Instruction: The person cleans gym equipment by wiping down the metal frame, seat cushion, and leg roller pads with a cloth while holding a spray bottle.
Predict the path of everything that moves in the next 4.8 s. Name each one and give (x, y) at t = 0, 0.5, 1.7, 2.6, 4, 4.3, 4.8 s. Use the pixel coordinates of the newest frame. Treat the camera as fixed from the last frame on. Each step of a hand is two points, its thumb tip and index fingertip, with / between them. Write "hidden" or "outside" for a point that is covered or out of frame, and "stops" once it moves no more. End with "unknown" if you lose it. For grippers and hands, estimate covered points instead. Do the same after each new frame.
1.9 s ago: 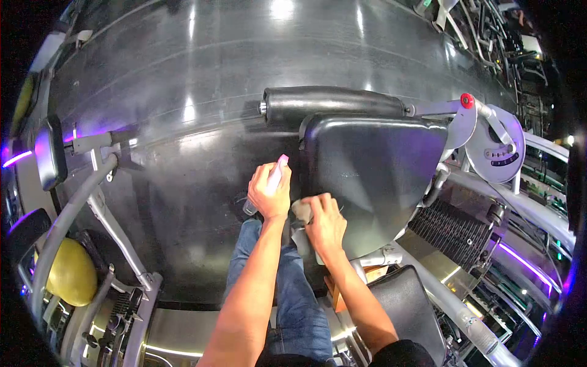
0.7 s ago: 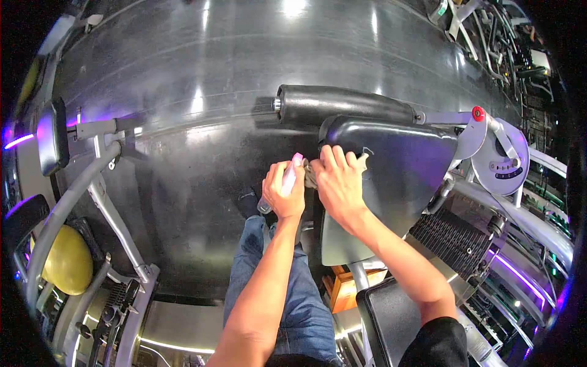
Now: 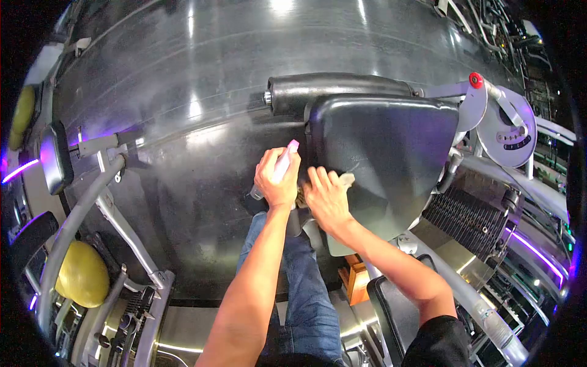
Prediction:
clear spray bottle with pink nozzle: (272, 172) (275, 173) (322, 218) (335, 190) (380, 177) (385, 170) (391, 171)
beige cleaning cloth: (323, 187) (322, 218) (353, 195) (342, 211) (410, 187) (384, 190) (410, 176)
left hand: (290, 147)/(285, 149) (292, 148)/(286, 148) (351, 173)/(341, 181) (376, 169)/(363, 178) (412, 156)/(398, 164) stops
right hand: (310, 191)/(311, 185) (315, 219)/(314, 212) (345, 199)/(363, 190) (343, 217)/(354, 204) (409, 184)/(419, 182) (382, 197)/(393, 185) (407, 179)/(416, 173)

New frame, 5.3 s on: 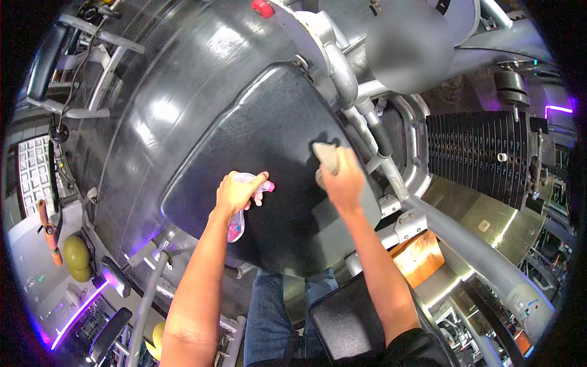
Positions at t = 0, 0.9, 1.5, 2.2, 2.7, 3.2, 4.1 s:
clear spray bottle with pink nozzle: (238, 211) (242, 212) (273, 179) stops
beige cleaning cloth: (327, 161) (321, 178) (354, 170) (358, 165) (359, 164) (361, 178) (340, 171)
left hand: (267, 171)/(266, 189) (269, 164)/(273, 181) (314, 138)/(309, 155) stops
right hand: (322, 163)/(334, 151) (328, 184)/(326, 165) (357, 175)/(360, 157) (359, 149)/(365, 150) (359, 151)/(363, 151) (364, 185)/(367, 167) (342, 180)/(343, 162)

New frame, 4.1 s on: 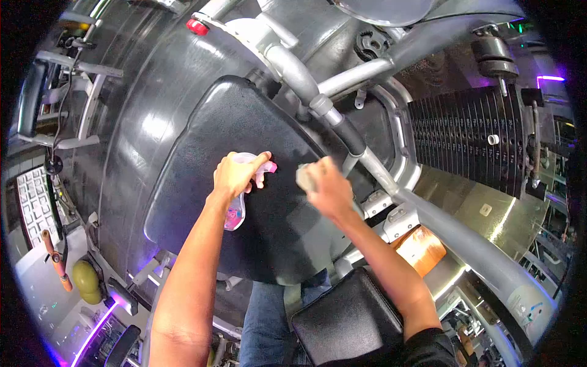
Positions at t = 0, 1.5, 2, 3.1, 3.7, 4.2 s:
clear spray bottle with pink nozzle: (238, 196) (197, 263) (197, 262) (199, 258) (197, 301) (207, 298)
beige cleaning cloth: (306, 178) (268, 239) (273, 229) (249, 271) (249, 280) (240, 276)
left hand: (269, 150)/(267, 168) (214, 235)/(219, 241) (221, 238)/(221, 246) (219, 233)/(222, 237) (194, 277)/(203, 276) (204, 275)/(213, 278)
right hand: (310, 187)/(308, 169) (271, 232)/(277, 228) (276, 221)/(282, 213) (247, 270)/(248, 262) (252, 284)/(247, 278) (220, 273)/(214, 269)

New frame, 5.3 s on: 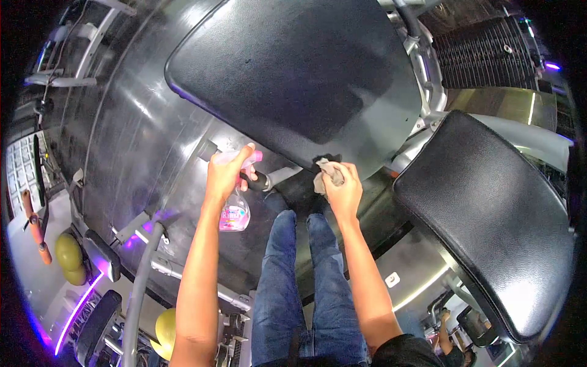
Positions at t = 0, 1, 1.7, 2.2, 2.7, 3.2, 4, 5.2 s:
clear spray bottle with pink nozzle: (236, 196) (235, 197) (236, 198) (275, 176) (276, 174) stops
beige cleaning cloth: (327, 174) (289, 170) (311, 183) (323, 190) (360, 185) (353, 185) (344, 169) (351, 130)
left hand: (251, 143)/(253, 158) (252, 143)/(253, 156) (251, 140)/(252, 157) (314, 125)/(307, 141) (313, 126)/(303, 144) (311, 126)/(304, 142) (313, 126)/(306, 141) (310, 127)/(300, 149)
right hand: (325, 172)/(330, 162) (303, 164)/(290, 153) (326, 171)/(318, 160) (333, 185)/(330, 179) (374, 175)/(369, 172) (358, 172)/(367, 174) (344, 166)/(353, 155) (351, 123)/(356, 111)

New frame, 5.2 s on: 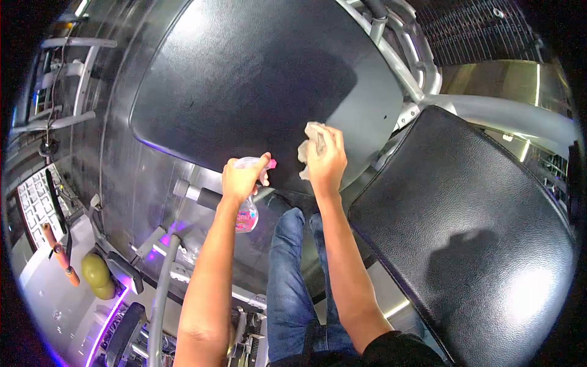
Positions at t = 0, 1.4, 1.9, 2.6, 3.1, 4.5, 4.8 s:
clear spray bottle with pink nozzle: (247, 199) (265, 138) (277, 95) (274, 97) (277, 97) (280, 93) (278, 86)
beige cleaning cloth: (312, 147) (339, 118) (340, 146) (336, 154) (354, 116) (350, 55) (356, 43)
left hand: (269, 151)/(266, 172) (293, 94)/(290, 120) (327, 60)/(311, 77) (325, 62)/(307, 79) (323, 61)/(302, 81) (327, 57)/(301, 77) (325, 56)/(308, 78)
right hand: (312, 138)/(314, 124) (339, 112)/(347, 107) (337, 148)/(348, 137) (320, 157)/(346, 148) (346, 112)/(367, 103) (350, 55)/(360, 42) (348, 43)/(355, 29)

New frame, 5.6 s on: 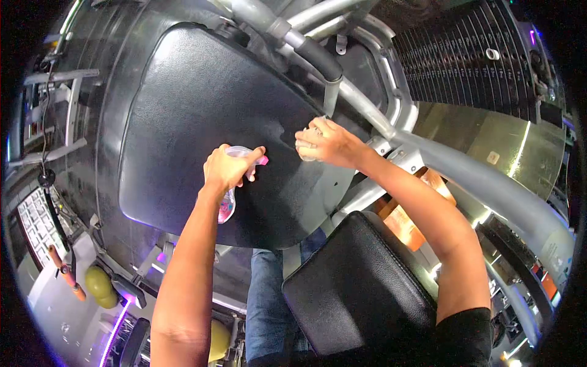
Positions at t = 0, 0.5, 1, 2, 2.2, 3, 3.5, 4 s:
beige cleaning cloth: (310, 143) (322, 157) (348, 176) (346, 141) (320, 115) (313, 108) (347, 143) (349, 181)
left hand: (265, 147)/(249, 169) (263, 147)/(243, 165) (263, 147)/(239, 161) (264, 147)/(243, 163) (263, 148)/(242, 164) (262, 148)/(238, 162) (263, 146)/(246, 166) (265, 146)/(250, 169)
right hand: (312, 148)/(302, 143) (323, 162)/(318, 158) (351, 185)/(343, 182) (343, 136)/(349, 124) (318, 112)/(322, 99) (314, 105)/(317, 88) (352, 131)/(354, 127) (353, 165)/(351, 166)

